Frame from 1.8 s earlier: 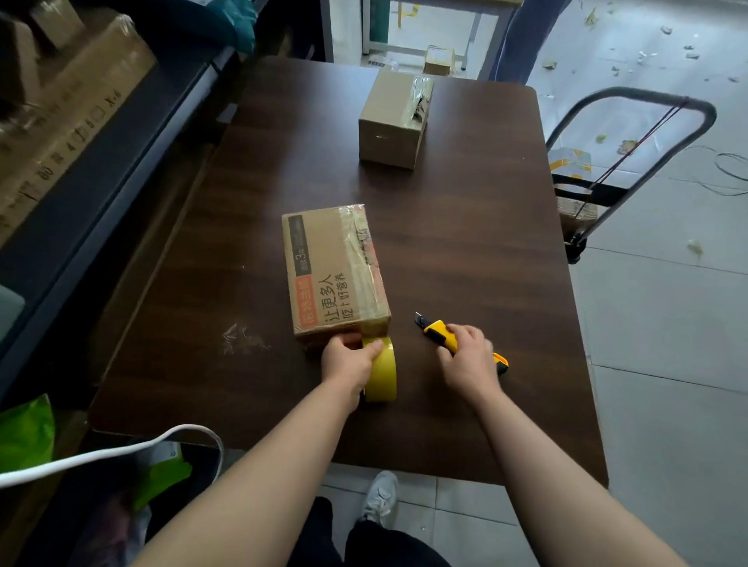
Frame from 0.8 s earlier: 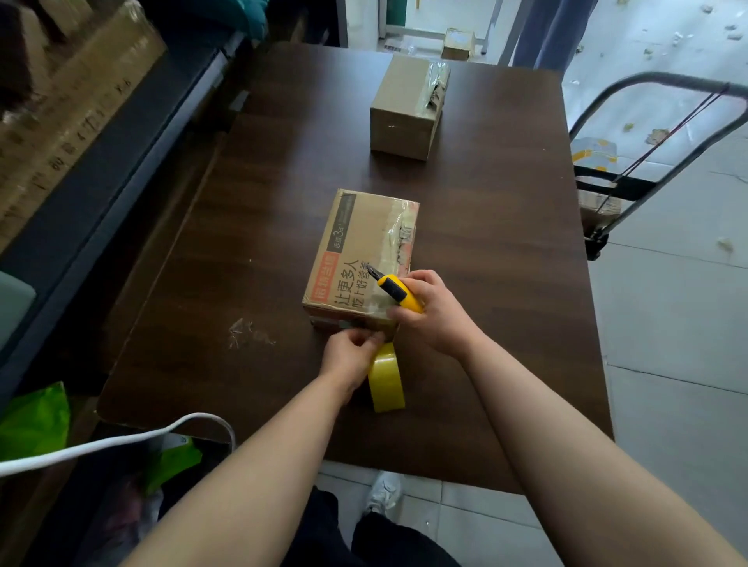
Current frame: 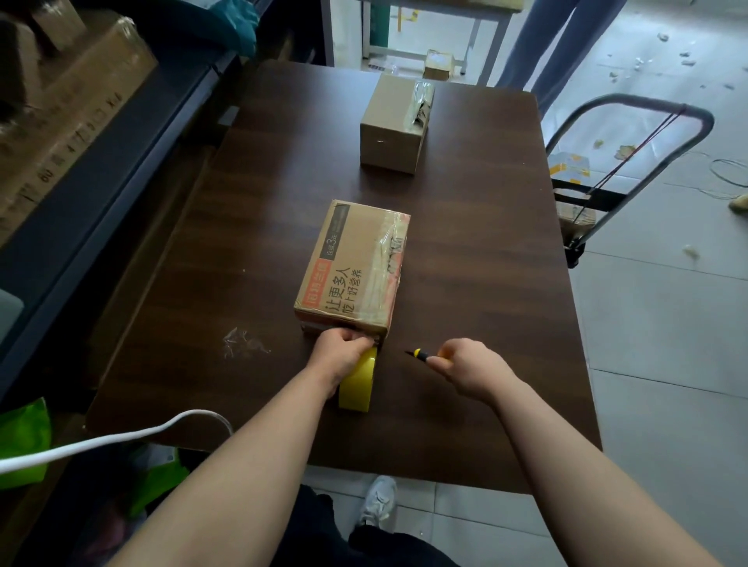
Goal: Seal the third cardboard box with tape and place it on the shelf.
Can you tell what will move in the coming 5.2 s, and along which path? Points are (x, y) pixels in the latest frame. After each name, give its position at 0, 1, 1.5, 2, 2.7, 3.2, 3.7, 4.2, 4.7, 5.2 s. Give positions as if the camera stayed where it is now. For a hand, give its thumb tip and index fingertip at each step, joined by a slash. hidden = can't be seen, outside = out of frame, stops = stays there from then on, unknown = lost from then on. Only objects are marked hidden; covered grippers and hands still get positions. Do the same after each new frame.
cardboard box with orange and black print: (353, 268) (363, 268) (340, 303) (341, 300) (352, 317) (322, 307) (326, 297) (337, 303) (339, 303) (346, 306)
roll of yellowish clear tape: (358, 379) (295, 304) (291, 237) (307, 248) (322, 256) (322, 235) (376, 270) (374, 266) (374, 269) (399, 287)
yellow and black utility knife: (450, 364) (471, 360) stops
left hand: (376, 335)/(373, 335) (304, 244)/(307, 259) (256, 199)/(275, 218) (279, 214)/(304, 229) (297, 211)/(307, 226) (308, 201)/(309, 204) (307, 235)/(301, 238) (315, 245)/(311, 253) (301, 248)/(306, 247) (306, 253)/(314, 253)
right hand: (427, 356)/(443, 365) (400, 299)/(391, 266) (382, 257)/(384, 250) (359, 228)/(364, 248) (435, 284)/(434, 294) (328, 250)/(328, 252) (377, 242)/(382, 265) (372, 245)/(381, 260) (370, 246)/(380, 263) (386, 255)/(404, 275)

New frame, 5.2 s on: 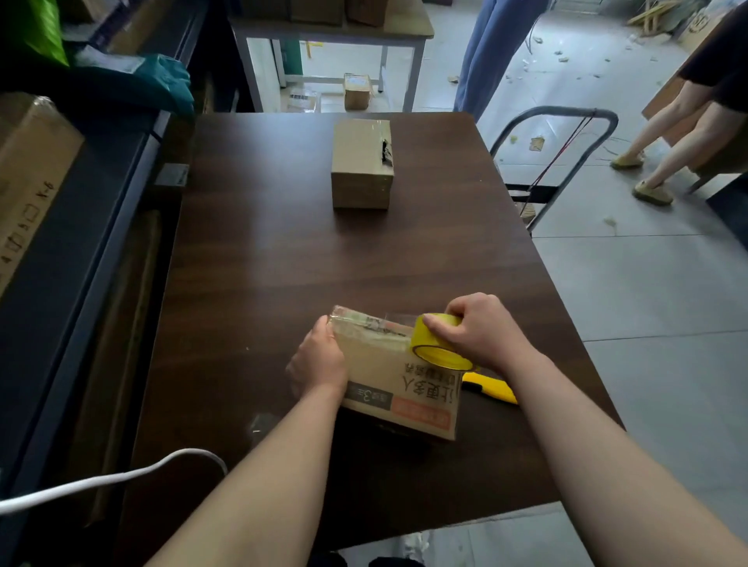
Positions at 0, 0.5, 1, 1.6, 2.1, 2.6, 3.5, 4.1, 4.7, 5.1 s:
cardboard box with orange and black print: (395, 374) (414, 390) (418, 396) (430, 396) (433, 397) (427, 398) (426, 375) (347, 316) (300, 308) (310, 300)
roll of yellowish clear tape: (442, 343) (463, 366) (482, 379) (509, 410) (497, 412) (485, 406) (477, 331) (441, 301) (386, 308) (375, 315)
left hand: (326, 322)/(328, 317) (337, 324)/(338, 323) (353, 354)/(331, 330) (353, 354)/(331, 331) (356, 354)/(332, 330) (410, 351)/(375, 317) (423, 342)/(371, 289) (328, 298)/(310, 281) (282, 298)/(292, 287) (349, 298)/(275, 252)
right hand: (420, 314)/(442, 330) (448, 332)/(474, 357) (466, 336)/(501, 371) (491, 369)/(508, 395) (483, 377)/(500, 401) (474, 380)/(491, 404) (467, 294)/(487, 318) (414, 262)/(445, 286) (370, 279)/(395, 302) (360, 279)/(385, 305)

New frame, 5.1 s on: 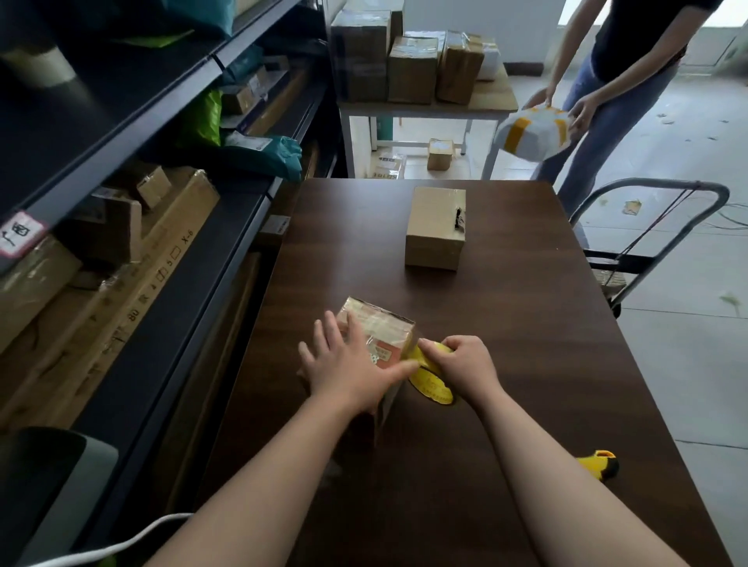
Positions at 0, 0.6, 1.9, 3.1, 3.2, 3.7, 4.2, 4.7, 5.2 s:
cardboard box with orange and black print: (372, 357) (425, 377) (400, 384) (385, 375) (383, 375) (375, 342) (377, 323) (367, 313) (352, 299)
roll of yellowish clear tape: (430, 375) (487, 370) (507, 417) (463, 434) (462, 433) (469, 348) (438, 339) (425, 345) (406, 332)
left hand: (408, 356)/(348, 306) (415, 359)/(367, 319) (365, 362)/(359, 346) (440, 446)/(404, 364) (422, 436)/(400, 365) (391, 345)/(359, 307) (368, 314)/(370, 304) (351, 302)/(360, 297) (339, 290)/(347, 287)
right hand: (420, 339)/(441, 368) (479, 328)/(503, 365) (491, 381)/(511, 407) (459, 394)/(468, 426) (466, 397)/(475, 434) (460, 303)/(485, 339) (435, 301)/(462, 339) (421, 310)/(438, 346) (405, 301)/(430, 333)

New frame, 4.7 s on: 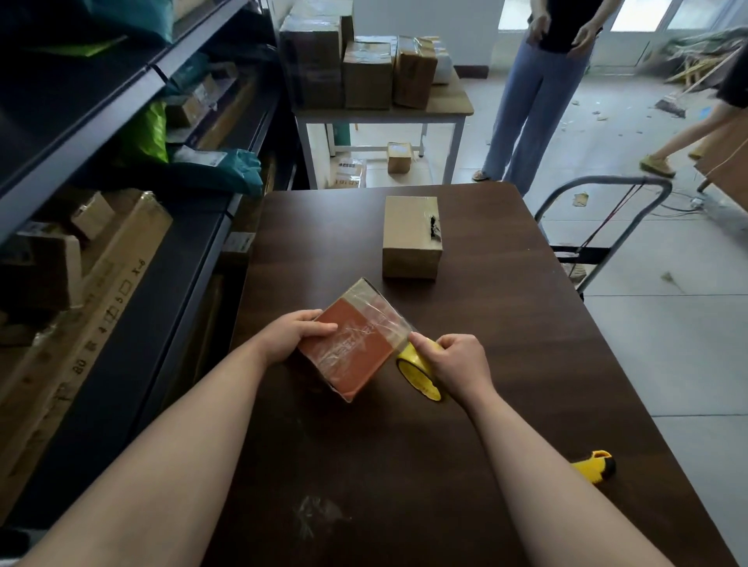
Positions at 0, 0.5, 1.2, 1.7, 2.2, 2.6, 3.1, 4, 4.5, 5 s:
cardboard box with orange and black print: (354, 340) (338, 328) (363, 371) (379, 397) (370, 409) (368, 410) (367, 410) (360, 402) (362, 391) (359, 391)
roll of yellowish clear tape: (420, 369) (397, 357) (409, 332) (453, 400) (472, 428) (472, 434) (474, 444) (440, 460) (438, 464) (453, 482)
left hand: (337, 330)/(345, 323) (323, 319)/(330, 314) (358, 353)/(328, 293) (340, 378)/(329, 347) (325, 390)/(321, 365) (324, 388)/(328, 368) (320, 387)/(327, 377) (370, 361)/(357, 329) (411, 404)/(413, 368) (399, 408)/(384, 371)
right hand: (411, 332)/(434, 369) (393, 322)/(423, 355) (407, 298)/(437, 332) (435, 364)/(461, 392) (449, 389)/(479, 417) (452, 397)/(478, 419) (451, 404)/(475, 423) (433, 415)/(453, 451) (432, 416)/(451, 453) (453, 455)/(474, 493)

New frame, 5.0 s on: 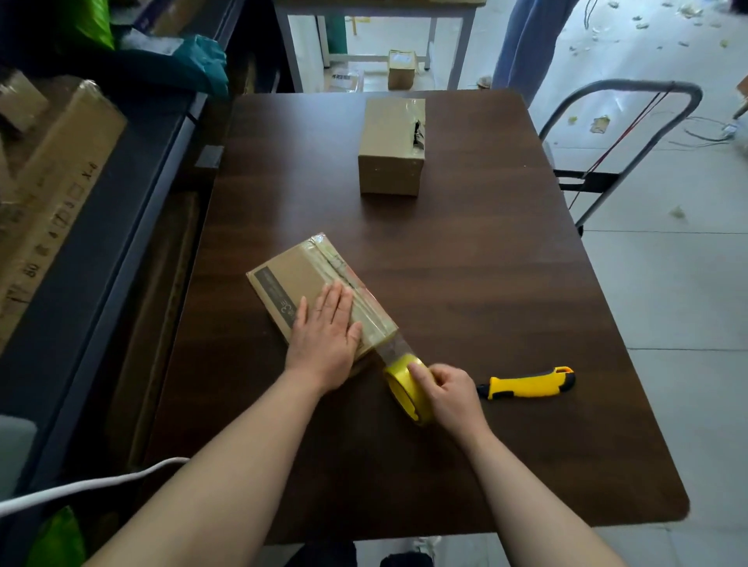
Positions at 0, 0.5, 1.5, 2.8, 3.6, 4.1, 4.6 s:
cardboard box with orange and black print: (321, 304) (328, 309) (336, 317) (338, 311) (339, 317) (344, 336) (353, 335)
roll of yellowish clear tape: (408, 389) (423, 414) (417, 414) (384, 432) (206, 394) (216, 382) (225, 370)
yellow and black utility knife: (527, 385) (527, 385) (472, 355) (458, 362) stops
left hand: (359, 319)/(345, 283) (371, 369)/(354, 357) (398, 363)/(400, 366) (385, 378)/(377, 383) (248, 363)/(241, 335) (241, 349)/(247, 334) (295, 269)/(301, 288)
right hand: (411, 364)/(427, 399) (424, 386)/(431, 416) (458, 351)/(442, 338) (379, 343)/(380, 299) (396, 326)/(385, 292) (408, 318)/(393, 301) (335, 250)/(348, 237)

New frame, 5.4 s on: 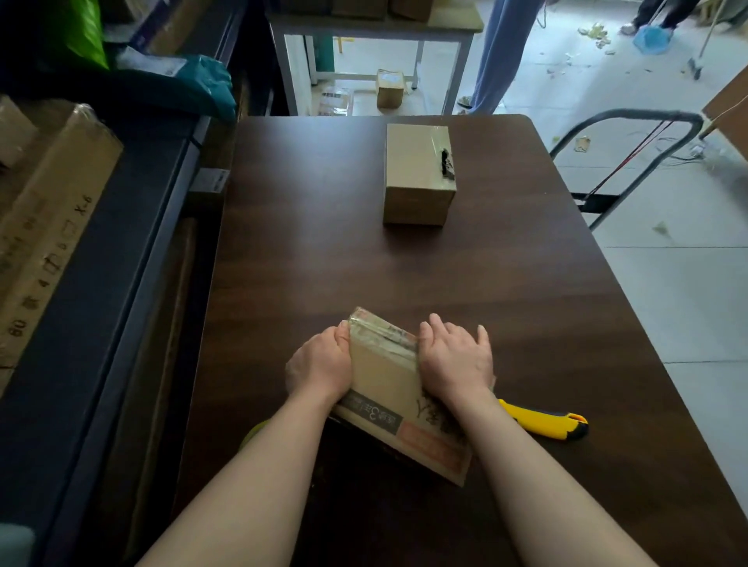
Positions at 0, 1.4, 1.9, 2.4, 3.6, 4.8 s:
cardboard box with orange and black print: (403, 397) (395, 399) (394, 397) (409, 334) (398, 360) (382, 370)
left hand: (341, 317)/(342, 337) (364, 305)/(366, 304) (345, 306)/(344, 324) (320, 286)/(329, 275) (362, 333)/(337, 299) (360, 401)/(351, 396)
right hand: (425, 324)/(430, 314) (475, 336)/(462, 331) (474, 345)/(466, 352) (511, 301)/(491, 312) (430, 334)/(444, 300) (423, 369)/(421, 362)

